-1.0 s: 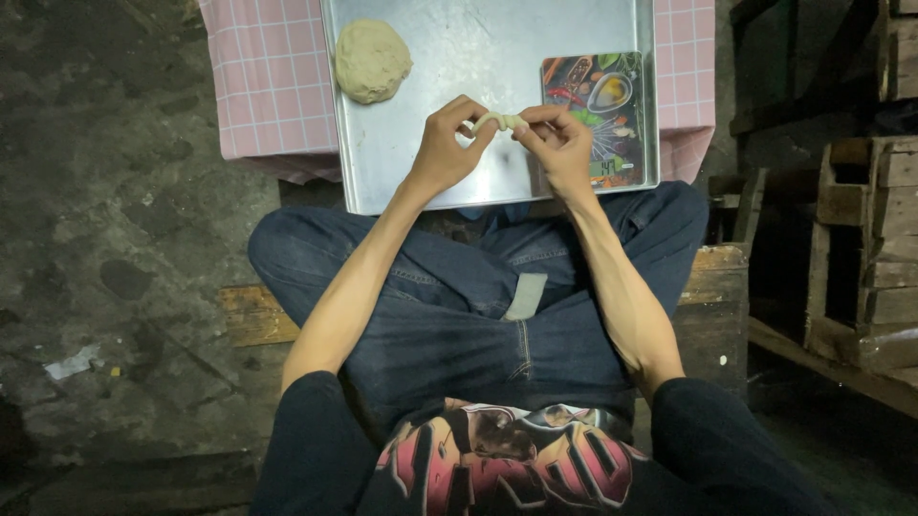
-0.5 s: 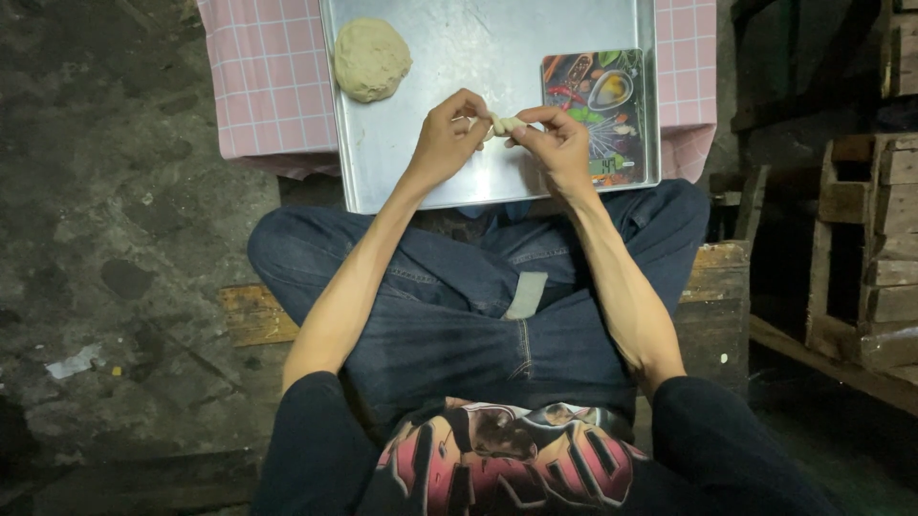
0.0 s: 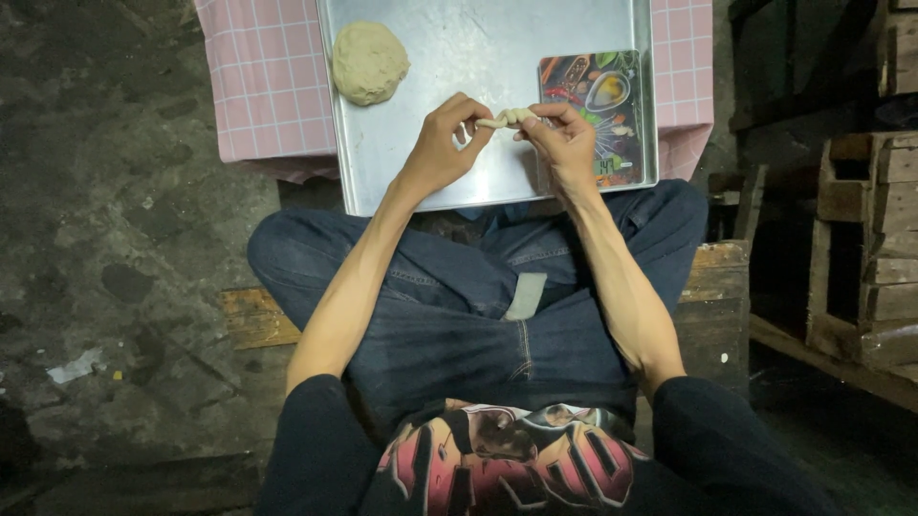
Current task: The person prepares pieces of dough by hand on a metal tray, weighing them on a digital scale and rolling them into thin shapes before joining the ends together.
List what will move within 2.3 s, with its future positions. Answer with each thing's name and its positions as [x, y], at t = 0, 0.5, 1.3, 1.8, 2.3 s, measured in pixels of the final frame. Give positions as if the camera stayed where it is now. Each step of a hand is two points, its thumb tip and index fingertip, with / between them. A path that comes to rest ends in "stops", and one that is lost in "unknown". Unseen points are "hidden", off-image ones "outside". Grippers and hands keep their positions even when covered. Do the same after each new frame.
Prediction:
left hand: [493, 126]/[495, 126] [481, 113]/[476, 108] [491, 126]/[495, 113] [485, 108]/[481, 101] [489, 114]/[491, 105]

